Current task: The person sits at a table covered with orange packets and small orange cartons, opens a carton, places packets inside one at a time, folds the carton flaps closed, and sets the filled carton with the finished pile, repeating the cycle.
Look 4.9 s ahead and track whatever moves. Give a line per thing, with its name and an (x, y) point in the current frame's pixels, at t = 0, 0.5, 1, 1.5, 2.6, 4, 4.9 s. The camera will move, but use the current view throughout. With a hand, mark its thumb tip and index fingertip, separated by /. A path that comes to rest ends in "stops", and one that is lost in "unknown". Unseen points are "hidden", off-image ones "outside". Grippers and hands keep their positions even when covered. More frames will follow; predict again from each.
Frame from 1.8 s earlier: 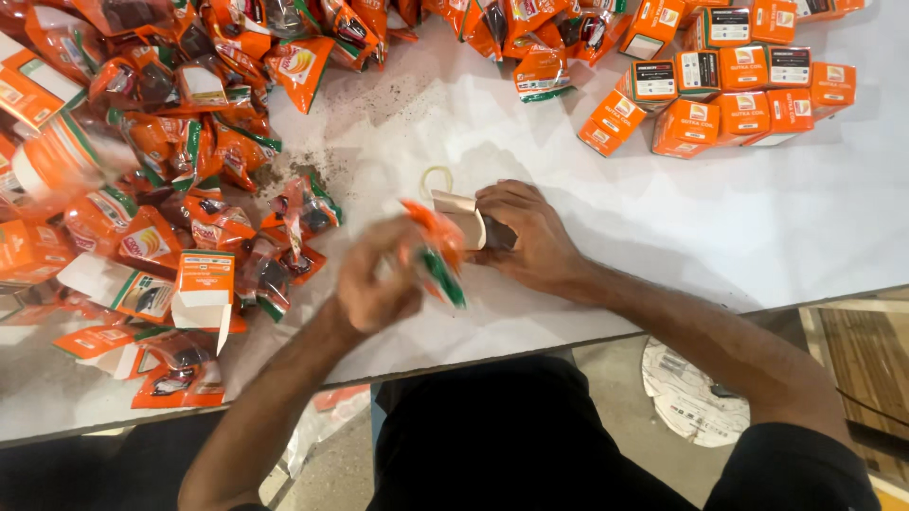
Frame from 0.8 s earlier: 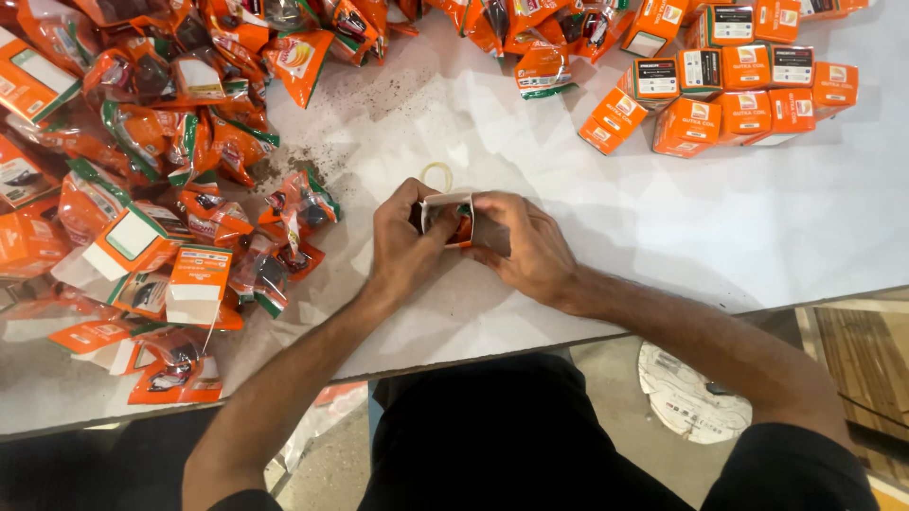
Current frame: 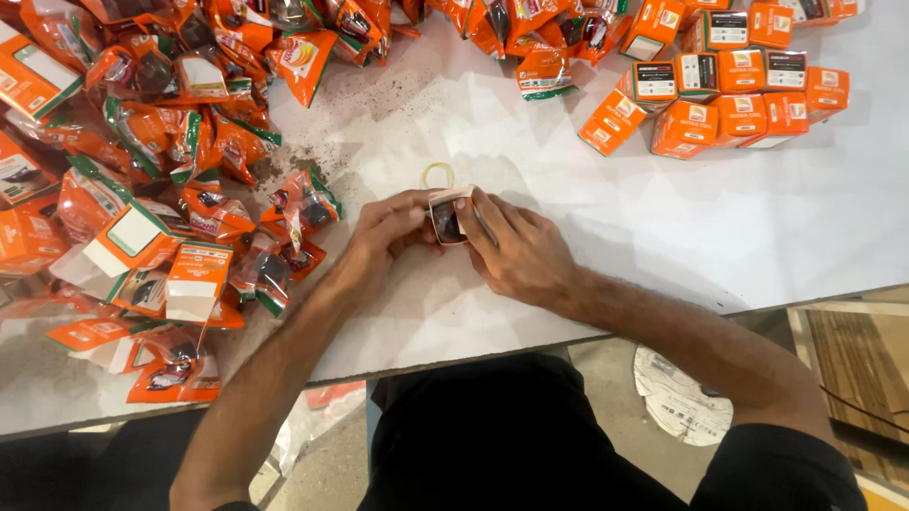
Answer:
small orange carton: (453, 219) (462, 224) (461, 227) (568, 126) (615, 86) stops
small orange carton: (125, 244) (125, 244) (125, 244) (134, 228) (474, 229) (462, 223) (463, 216)
orange and green packet: (303, 203) (303, 203) (303, 203) (303, 203) (464, 230) hidden hidden
left hand: (434, 223)/(454, 199) (448, 227)/(457, 202) (457, 260)/(456, 237) (180, 253)/(137, 206) (454, 260)/(449, 238) (453, 213)/(457, 202) (449, 256)/(452, 231)
right hand: (474, 245)/(466, 200) (471, 255)/(466, 214) (470, 251)/(479, 200) (557, 159)/(580, 102) (470, 263)/(471, 211) (468, 253)/(472, 222) (477, 239)/(476, 181)

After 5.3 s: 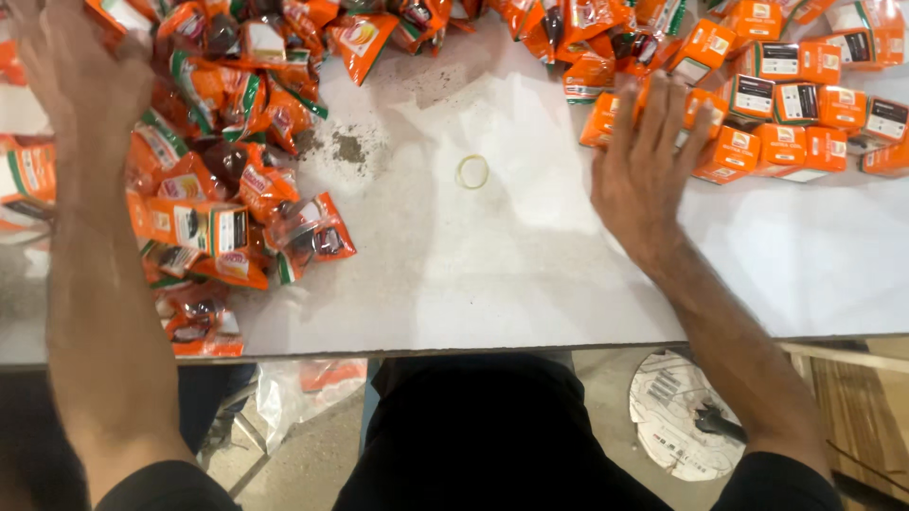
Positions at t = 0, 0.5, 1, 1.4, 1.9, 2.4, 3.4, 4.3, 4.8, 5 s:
small orange carton: (602, 122) (609, 126) (609, 126) (609, 126) (609, 126) (609, 126) (609, 126) (672, 81) stops
small orange carton: (121, 17) (481, 220) (488, 230) (497, 231) (477, 218) (475, 217) (486, 225) (619, 121) (632, 118) (632, 118)
small orange carton: hidden hidden hidden hidden hidden hidden hidden hidden (512, 184) (482, 205)
orange and green packet: (310, 234) (310, 234) (419, 252) (487, 229) (475, 226) hidden hidden hidden hidden hidden
left hand: (123, 49)/(82, 4) (416, 258)/(412, 200) (405, 260)/(411, 230) (481, 251)/(477, 221) (464, 217)/(450, 178) (454, 224)/(474, 204) (479, 254)/(474, 235) unknown
right hand: (588, 160)/(625, 102) (472, 257)/(489, 192) (476, 267)/(494, 214) (480, 258)/(494, 212) (474, 256)/(499, 200) (480, 256)/(477, 214) (479, 252)/(498, 208) (552, 158)/(595, 95) (505, 212)/(504, 166) (482, 243)/(491, 179)

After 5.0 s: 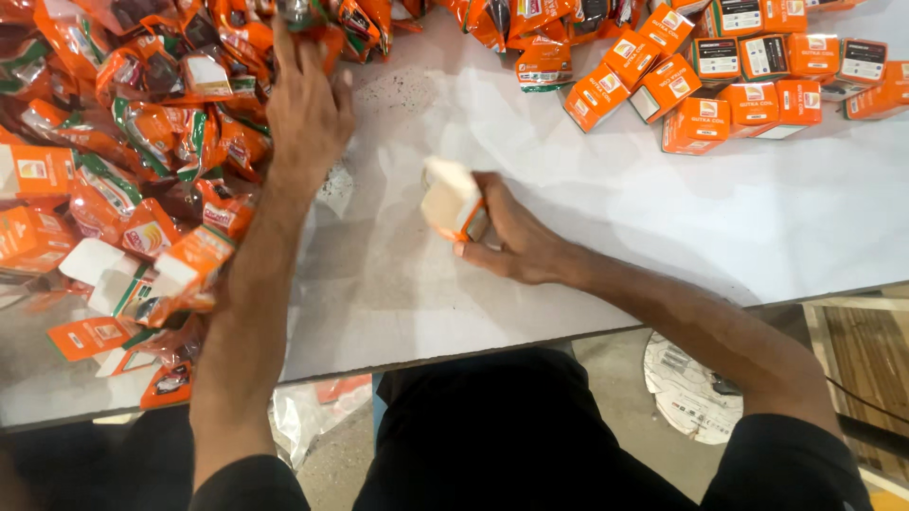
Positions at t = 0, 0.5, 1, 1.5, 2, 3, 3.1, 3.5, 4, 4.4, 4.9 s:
small orange carton: (456, 206) (471, 223) (484, 227) (463, 222) (447, 218) (448, 224) (441, 227) (491, 178) (563, 124) stops
small orange carton: (192, 264) (192, 264) (192, 264) (192, 264) (192, 264) (192, 264) (192, 264) (192, 264) (444, 203) (463, 214) (472, 222)
orange and green packet: hidden (347, 165) (463, 237) (453, 226) hidden hidden hidden hidden hidden hidden hidden
orange and green packet: hidden (357, 104) (357, 104) (357, 104) (357, 104) (357, 104) (357, 104) (357, 104) (365, 131) (371, 150) (463, 229)
left hand: (338, 80)/(313, 51) (355, 176)/(340, 145) (446, 249)/(450, 240) (451, 222)/(435, 199) (446, 224)/(451, 206) (456, 243)/(451, 227) (458, 246)/(452, 229) (358, 255)/(313, 216) (381, 193)/(406, 135) (360, 180)/(366, 143) (451, 246)/(459, 217)
right hand: (461, 244)/(461, 178) (466, 261)/(474, 209) (477, 254)/(472, 211) (464, 260)/(471, 207) (467, 252)/(457, 210) (472, 242)/(489, 210) (473, 242)/(486, 208) (515, 197)/(513, 141) (449, 239)/(442, 187) (462, 250)/(470, 197) (471, 251)/(474, 202)

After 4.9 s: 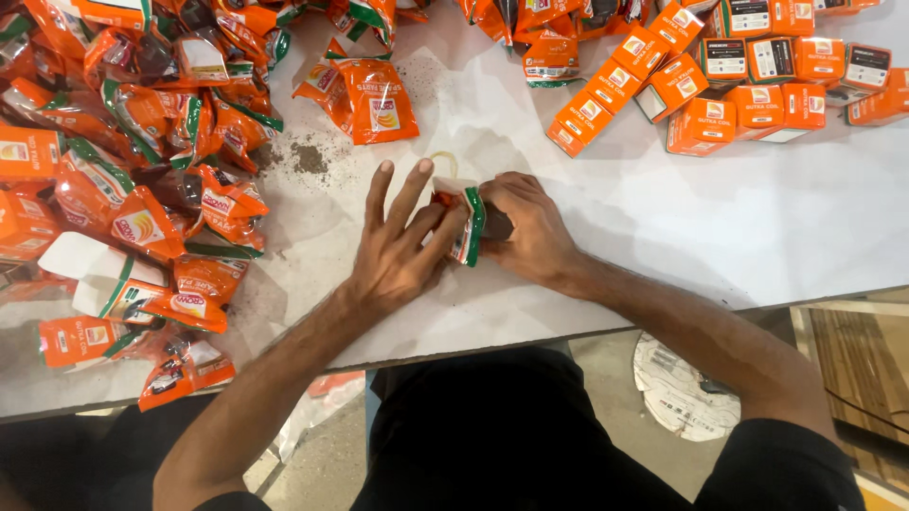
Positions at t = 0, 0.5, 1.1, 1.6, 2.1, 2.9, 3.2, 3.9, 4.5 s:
small orange carton: (476, 220) (462, 216) (455, 213) (459, 222) (463, 216) (572, 107) stops
small orange carton: hidden hidden hidden hidden hidden (453, 127) (461, 182) (472, 205) (463, 189)
orange and green packet: (324, 85) (324, 85) (324, 85) (324, 85) (324, 85) (324, 85) (368, 129) (459, 219) (458, 189)
left hand: (450, 242)/(460, 213) (452, 206)/(432, 170) (435, 210)/(444, 201) (453, 246)/(457, 210) (462, 260)/(456, 238) (426, 161)/(442, 134) (364, 127)/(396, 99) (448, 224)/(443, 214) (453, 198)/(445, 168)
right hand: (470, 248)/(474, 198) (465, 247)/(479, 189) (460, 248)/(463, 209) (464, 243)/(486, 206) (463, 246)/(477, 191) (460, 220)/(491, 129) (478, 218)/(484, 157) (484, 225)/(477, 174) (477, 225)/(477, 172)

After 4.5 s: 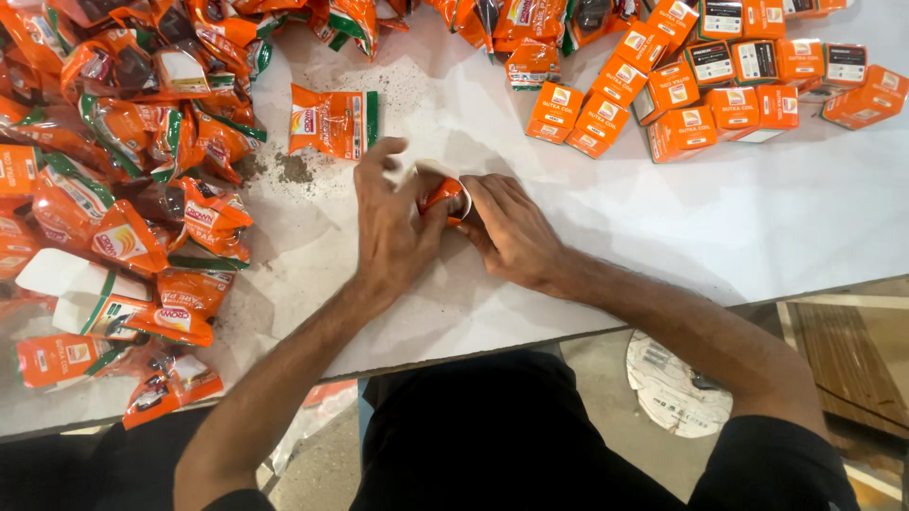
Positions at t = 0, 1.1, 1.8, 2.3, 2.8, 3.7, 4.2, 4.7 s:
small orange carton: (449, 196) (445, 198) (443, 204) (539, 94) (549, 95) stops
orange and green packet: (332, 124) (332, 124) (332, 124) (332, 124) (332, 124) (443, 213) (438, 208) hidden
left hand: (440, 205)/(430, 175) (435, 197)/(439, 170) (438, 239)/(439, 225) (68, 83)/outside (331, 159)/(364, 103) (444, 228)/(440, 207) (429, 201)/(426, 181) (423, 202)/(430, 194)
right hand: (464, 231)/(463, 179) (460, 230)/(455, 200) (457, 235)/(456, 167) (529, 134)/(552, 64) (451, 234)/(451, 177) (451, 245)/(448, 193) (450, 243)/(460, 184) (448, 241)/(441, 201)

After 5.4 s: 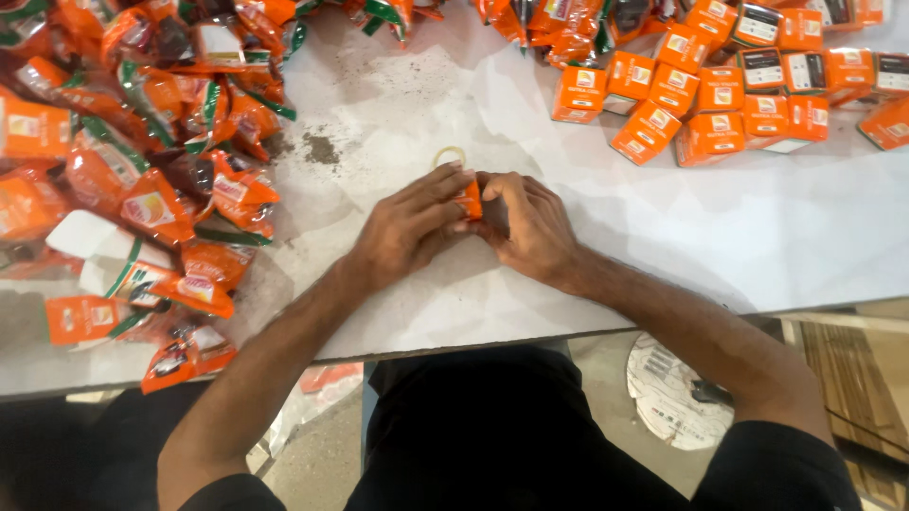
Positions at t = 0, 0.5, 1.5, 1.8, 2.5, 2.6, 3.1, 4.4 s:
small orange carton: (470, 200) (547, 115) stops
small orange carton: hidden (16, 203) (467, 209) (462, 206) (461, 211) (462, 208) (448, 200) (454, 208)
orange and green packet: hidden hidden (243, 176) (316, 152) (453, 209) (455, 205) (445, 200) hidden
left hand: (464, 231)/(457, 212) (183, 199)/(61, 164) (275, 204)/(230, 160) (347, 197)/(338, 166) (452, 220)/(440, 209) (452, 213)/(441, 207) (444, 190)/(438, 189) (454, 235)/(451, 211)
right hand: (473, 224)/(491, 187) (537, 143)/(562, 88) (464, 239)/(466, 187) (458, 240)/(472, 182) (462, 236)/(467, 188) (462, 237)/(468, 187) (457, 238)/(465, 178) (455, 237)/(485, 200)

